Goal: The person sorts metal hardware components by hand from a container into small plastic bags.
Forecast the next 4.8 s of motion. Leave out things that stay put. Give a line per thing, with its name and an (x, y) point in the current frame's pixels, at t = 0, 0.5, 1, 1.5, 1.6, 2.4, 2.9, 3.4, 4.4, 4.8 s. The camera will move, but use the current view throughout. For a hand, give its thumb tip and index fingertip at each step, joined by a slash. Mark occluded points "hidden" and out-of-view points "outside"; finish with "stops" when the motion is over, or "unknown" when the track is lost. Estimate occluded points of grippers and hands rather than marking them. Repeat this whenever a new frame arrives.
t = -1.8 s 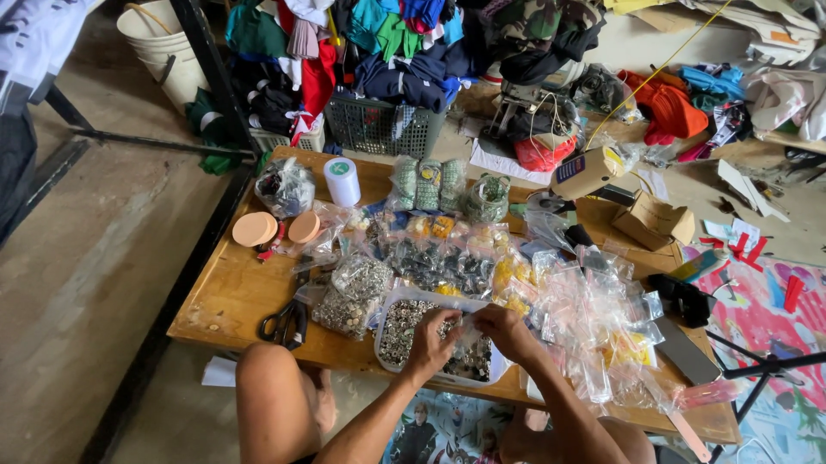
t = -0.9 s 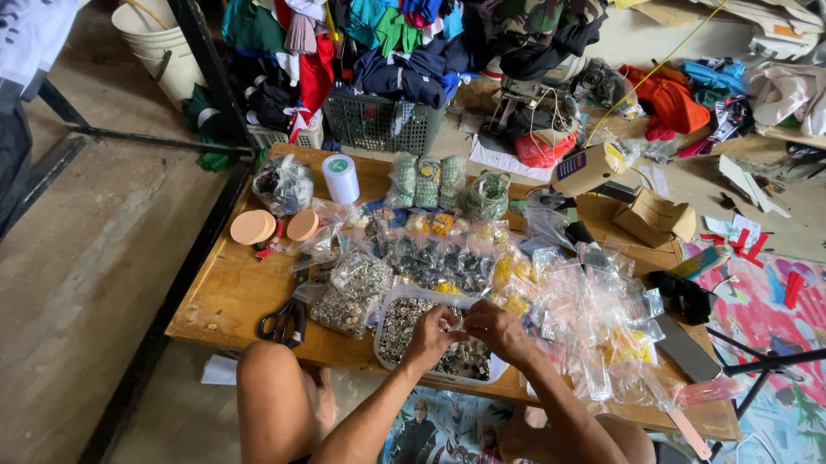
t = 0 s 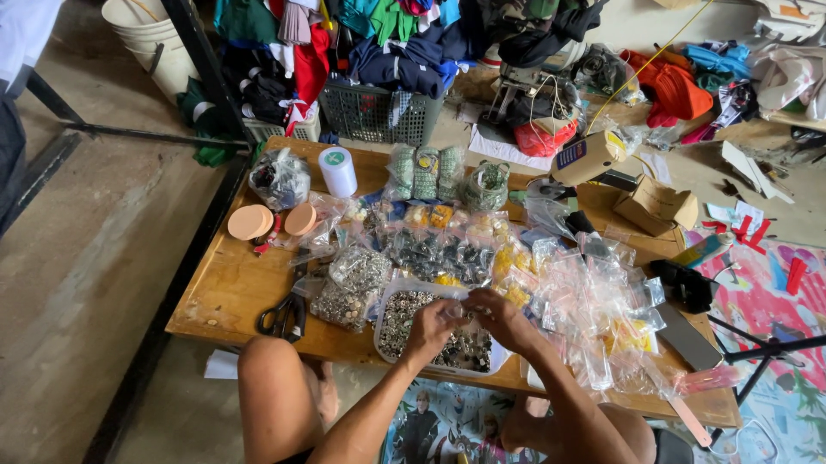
left hand: (468, 320)/(464, 311) (462, 311)/(452, 299) (458, 306)/(453, 293) (468, 319)/(460, 304) (474, 328)/(461, 307) (472, 327)/(468, 297) (466, 317)/(465, 300) (464, 317)/(459, 300) (472, 332)/(464, 301) (466, 322)/(458, 299)
right hand: (472, 317)/(460, 308) (460, 336)/(461, 334) (471, 365)/(465, 338) (460, 362)/(471, 349) (467, 340)/(469, 336) (474, 309)/(469, 299) (474, 300)/(469, 292) (466, 341)/(466, 336) (476, 313)/(472, 321) (483, 340)/(488, 334)

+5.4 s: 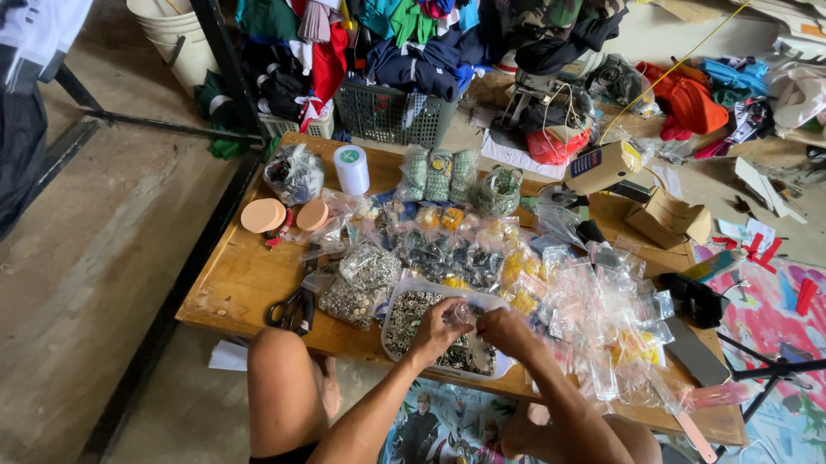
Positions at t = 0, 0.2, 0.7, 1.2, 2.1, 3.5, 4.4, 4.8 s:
small clear plastic bag: (458, 314) (461, 316) (462, 318) (460, 317) (463, 320) (419, 242) (416, 242) hidden
small clear plastic bag: hidden hidden hidden hidden hidden hidden (548, 320) (496, 317)
small dark metal clip: hidden (499, 303) (474, 306) hidden hidden hidden hidden hidden
left hand: (476, 326)/(469, 304) (478, 332)/(473, 306) (480, 335)/(475, 313) (477, 329)/(467, 315) (468, 321)/(470, 324) (436, 259)/(435, 242) (480, 330)/(482, 333) (487, 328)/(479, 299)
right hand: (483, 334)/(477, 336) (493, 308)/(488, 299) (478, 314)/(468, 306) (475, 318)/(473, 320) (470, 326)/(469, 320) (527, 304)/(524, 302) (555, 311)/(557, 317) (512, 314)/(509, 317)

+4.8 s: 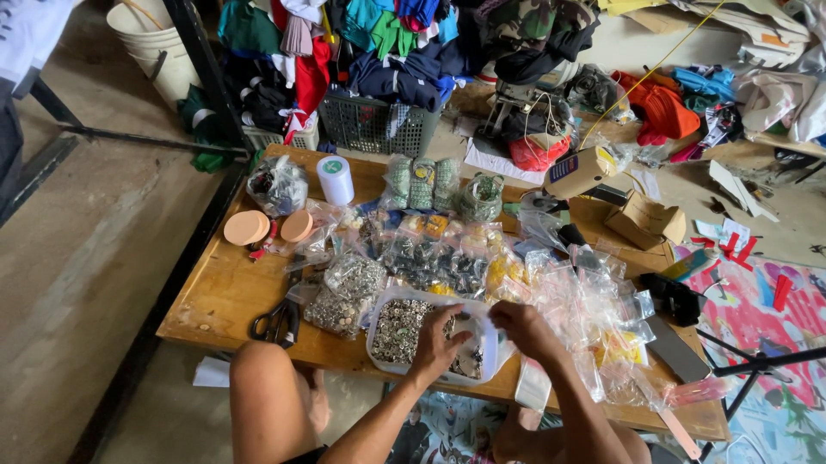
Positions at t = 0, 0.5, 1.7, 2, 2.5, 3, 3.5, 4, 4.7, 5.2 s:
small clear plastic bag: (479, 322) (460, 332) (459, 342) (459, 344) (462, 343) (458, 341) (458, 342) (459, 343) (457, 348) (459, 352)
left hand: (470, 333)/(462, 306) (455, 332)/(456, 331) (462, 335)/(452, 336) (461, 336)/(457, 338) (469, 346)/(470, 324) (470, 345)/(468, 328) (474, 352)/(466, 329) (470, 339)/(465, 325) (473, 341)/(471, 320) (478, 354)/(475, 336)
right hand: (495, 319)/(492, 322) (466, 324)/(470, 324) (458, 327)/(455, 326) (461, 325)/(466, 330) (461, 334)/(455, 336) (462, 348)/(447, 340) (461, 341)/(458, 344) (455, 332)/(460, 340) (448, 369)/(443, 353) (453, 339)/(464, 358)

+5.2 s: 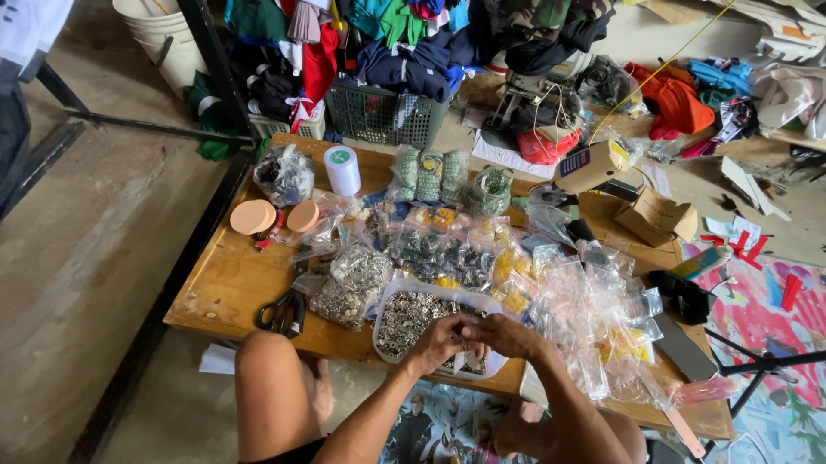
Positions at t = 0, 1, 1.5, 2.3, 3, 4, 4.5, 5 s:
small clear plastic bag: (466, 344) (436, 311) (439, 314) (444, 317) stops
left hand: (485, 347)/(482, 328) (453, 317)/(437, 298) (461, 324)/(444, 301) (466, 330)/(454, 307) (460, 331)/(456, 310) stops
right hand: (460, 331)/(470, 350) (435, 362)/(450, 333) (471, 367)/(452, 329) (470, 339)/(463, 336) (458, 316)/(458, 303) (461, 322)/(454, 308) (461, 318)/(459, 317) (457, 335)/(457, 331)

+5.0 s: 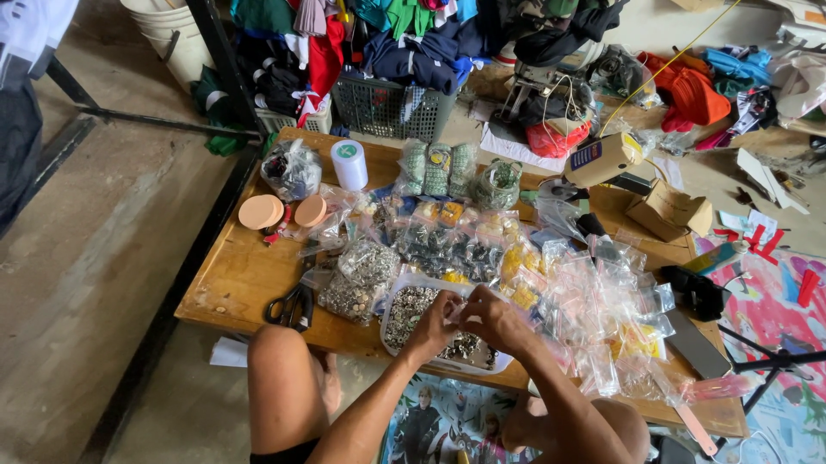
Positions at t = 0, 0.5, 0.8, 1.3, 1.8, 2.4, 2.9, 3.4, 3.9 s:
small dark metal clip: hidden hidden hidden hidden hidden hidden hidden (495, 305) (464, 307)
left hand: (463, 324)/(464, 304) (477, 331)/(475, 311) (480, 325)/(479, 309) (467, 314)/(464, 301) (467, 315)/(458, 300) (468, 315)/(461, 299) (471, 320)/(464, 301) (475, 325)/(468, 305) (473, 331)/(471, 306)
right hand: (463, 329)/(463, 326) (463, 319)/(460, 323) (465, 317)/(451, 312) (485, 294)/(477, 283) (490, 317)/(483, 322) (496, 326)/(485, 316) (484, 334)/(482, 333) (487, 314)/(485, 305) (466, 315)/(461, 307)

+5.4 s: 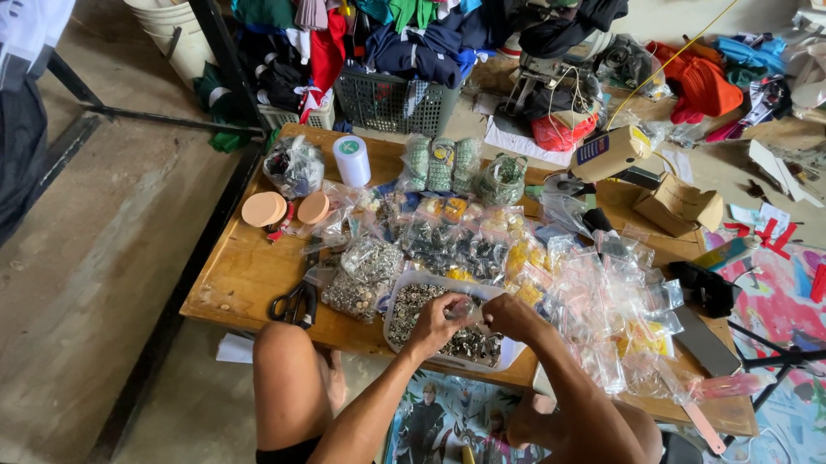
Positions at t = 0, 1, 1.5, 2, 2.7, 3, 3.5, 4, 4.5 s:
small dark metal clip: hidden hidden hidden hidden (495, 299) (475, 297) hidden hidden hidden
small dark metal clip: hidden hidden hidden hidden hidden hidden hidden (487, 296) (467, 300)
left hand: (477, 320)/(471, 302) (474, 312)/(471, 299) (472, 318)/(468, 300) (474, 320)/(469, 302) (476, 324)/(471, 304) (475, 319)/(472, 304) (472, 318)/(468, 300) (476, 320)/(472, 300) (467, 304)/(466, 300)
right hand: (487, 324)/(485, 325) (490, 320)/(483, 313) (492, 330)/(490, 334) (492, 324)/(491, 326) (487, 306)/(485, 300) (475, 301)/(471, 295) (477, 328)/(483, 326) (479, 302)/(478, 294) (472, 315)/(470, 299)

